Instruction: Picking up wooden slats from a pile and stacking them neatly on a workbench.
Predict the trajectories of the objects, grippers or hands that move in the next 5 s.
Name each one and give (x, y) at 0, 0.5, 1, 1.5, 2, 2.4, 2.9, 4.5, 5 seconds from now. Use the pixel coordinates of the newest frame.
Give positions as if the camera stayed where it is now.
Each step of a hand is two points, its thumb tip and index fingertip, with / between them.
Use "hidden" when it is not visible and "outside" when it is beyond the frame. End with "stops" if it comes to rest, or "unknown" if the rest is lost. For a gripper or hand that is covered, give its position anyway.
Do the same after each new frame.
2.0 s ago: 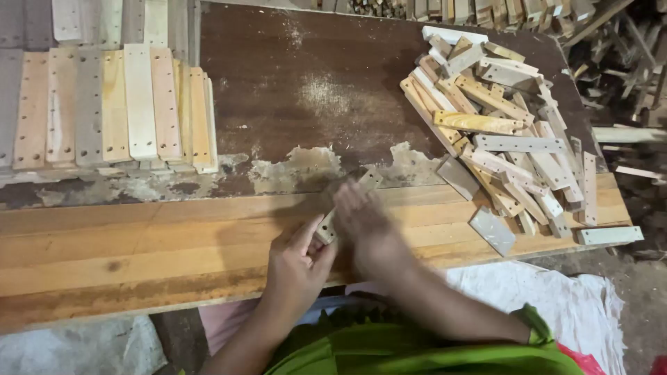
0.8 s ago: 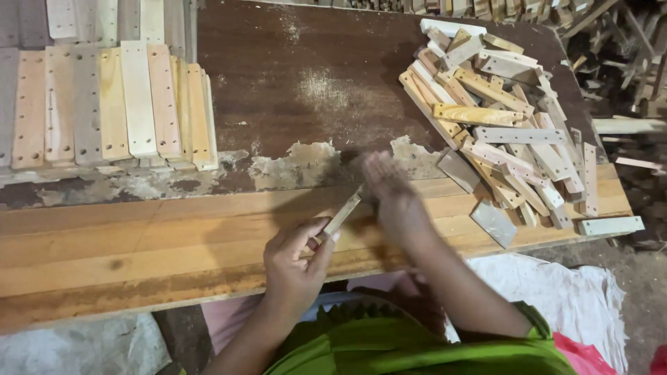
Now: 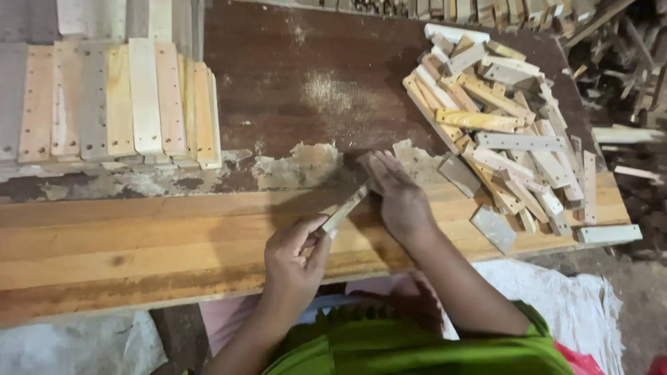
pale olive wooden slat: (348, 206) (352, 205) (347, 212) (348, 202) (348, 213) (347, 215) (279, 157) (120, 17) (120, 17)
folded brown sandpaper: (375, 170) (323, 224) (356, 192) (376, 171) (351, 191) (353, 185) (354, 149) hidden (599, 22)
left hand: (328, 235)/(329, 219) (326, 242)/(304, 202) (338, 243)/(307, 204) (334, 236)/(308, 206) (333, 241)/(328, 237) (334, 240)/(327, 240) (261, 200)/(245, 185) (136, 61)/(70, 15) (418, 128)/(448, 114)
right hand: (391, 178)/(371, 160) (334, 255)/(319, 230) (350, 232)/(345, 191) (393, 191)/(377, 162) (362, 232)/(339, 201) (353, 219)/(344, 188) (336, 133)/(341, 134) unknown

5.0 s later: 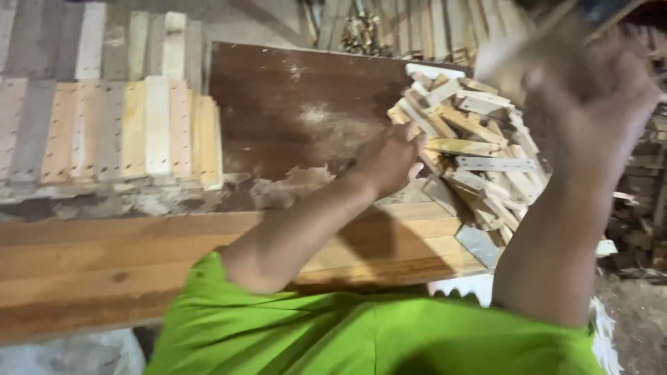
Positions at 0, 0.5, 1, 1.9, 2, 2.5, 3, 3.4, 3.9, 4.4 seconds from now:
yellow wooden slat: (463, 148) (417, 163) (351, 220) (345, 220) (344, 222) (340, 226) (339, 221) (341, 220) stops
folded brown sandpaper: (532, 65) (507, 205) (336, 233) (332, 230) (360, 195) (362, 195) (349, 202) (358, 190) (366, 191) (371, 192)
left hand: (399, 152)/(424, 140) (421, 181)/(414, 161) (330, 247)/(332, 228) (325, 256)/(330, 233) (334, 252)/(333, 226) (336, 251)/(329, 230) (330, 253)/(326, 227) (337, 247)/(324, 223) (335, 247)/(333, 233) (329, 248)/(330, 232)
right hand: (535, 77)/(570, 60) (509, 203)/(521, 193) (367, 259)/(349, 238) (335, 248)/(327, 227) (373, 224)/(353, 200) (377, 215)/(362, 195) (347, 250)/(340, 209) (375, 210)/(358, 184) (356, 226)/(341, 199) (371, 213)/(353, 192)

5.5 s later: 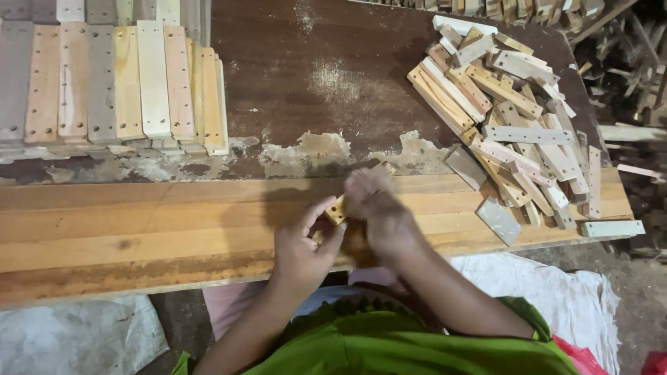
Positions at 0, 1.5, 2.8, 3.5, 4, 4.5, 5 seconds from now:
yellow wooden slat: (360, 193) (359, 187) (358, 199) (226, 62) outside outside outside
folded brown sandpaper: (361, 186) (377, 156) (383, 156) (272, 56) outside (175, 2) (408, 103)
left hand: (342, 228)/(334, 196) (347, 223)/(329, 202) (345, 225)/(336, 217) (234, 135)/(212, 105) (143, 31)/(99, 2) (147, 30)/(106, 2) (374, 109)/(376, 92)
right hand: (362, 210)/(340, 185) (386, 173)/(372, 148) (381, 178)/(359, 160) (229, 36)/(242, 41) outside outside (394, 72)/(382, 39)

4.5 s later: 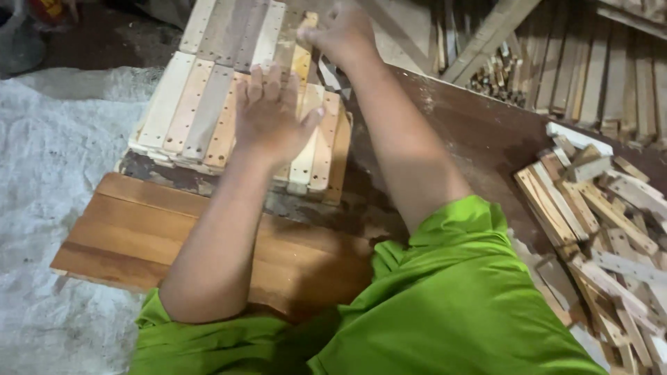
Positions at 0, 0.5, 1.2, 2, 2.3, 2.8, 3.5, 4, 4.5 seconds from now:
yellow wooden slat: (303, 48) (304, 67) stops
gray wooden slat: (625, 268) (625, 268) (649, 258) (464, 292) (465, 287) (464, 287) (458, 290) (457, 284) (459, 302)
folded brown sandpaper: (331, 71) (541, 222) (632, 326) (408, 306) (448, 262) (400, 296) (459, 256) (462, 246) (467, 260)
left hand: (325, 103)/(294, 71) (500, 214)/(507, 201) (611, 265)/(613, 249) (430, 307)/(425, 308) (435, 314)/(429, 313) (425, 314)/(422, 316) (435, 313)/(429, 298) (437, 311)/(434, 289) (444, 317)/(443, 305)
right hand: (308, 37)/(337, 32) (540, 194)/(528, 157) (635, 330)/(642, 303) (427, 313)/(413, 282) (445, 299)/(442, 267) (415, 333)/(403, 278) (449, 287)/(441, 253) (480, 268)/(471, 237) (461, 292)/(450, 256)

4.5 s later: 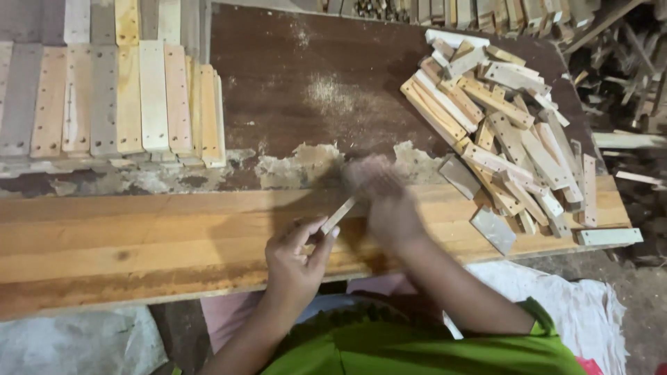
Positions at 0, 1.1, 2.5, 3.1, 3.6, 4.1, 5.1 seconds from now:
gray wooden slat: (344, 210) (355, 204) (343, 209) (344, 212) (345, 204) (276, 115) outside
folded brown sandpaper: (362, 175) (320, 224) (369, 176) (358, 187) (371, 158) (318, 137) (178, 16)
left hand: (336, 230)/(330, 218) (331, 237)/(309, 198) (338, 232)/(326, 220) (332, 239)/(325, 239) (336, 235)/(329, 224) (260, 168)/(244, 146) (188, 92)/(151, 58)
right hand: (364, 206)/(345, 176) (348, 247)/(335, 203) (370, 215)/(353, 184) (354, 220)/(344, 189) (380, 182)/(363, 168) (290, 101)/(296, 104) outside

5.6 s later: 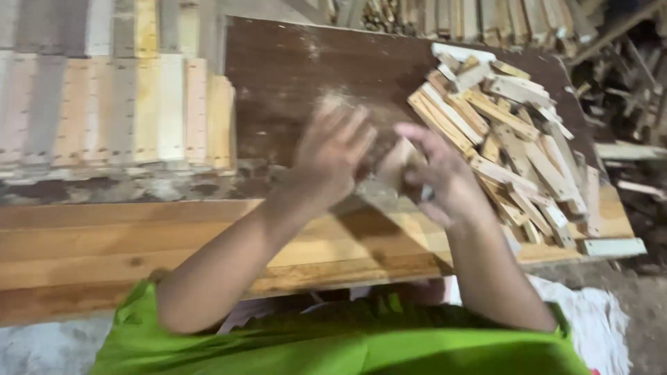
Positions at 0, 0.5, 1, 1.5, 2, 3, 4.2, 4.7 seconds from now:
pale pink wooden slat: (508, 181) (505, 179) (376, 218) (358, 222) (354, 221) (348, 221) (354, 225) (347, 228)
folded brown sandpaper: (401, 167) (478, 214) (426, 190) (346, 215) (324, 241) (370, 186) (330, 225) (360, 189)
left hand: (366, 162)/(370, 133) (474, 180)/(479, 159) (368, 243)/(354, 220) (328, 261)/(324, 258) (325, 258)/(331, 245) (339, 250)/(333, 230) (328, 250)/(326, 232) (333, 253)/(329, 241)
right hand: (404, 177)/(398, 126) (470, 223)/(480, 215) (431, 202)/(421, 181) (371, 258)/(346, 218) (338, 287)/(328, 231) (386, 220)/(368, 184) (356, 247)/(336, 220) (380, 217)/(359, 194)

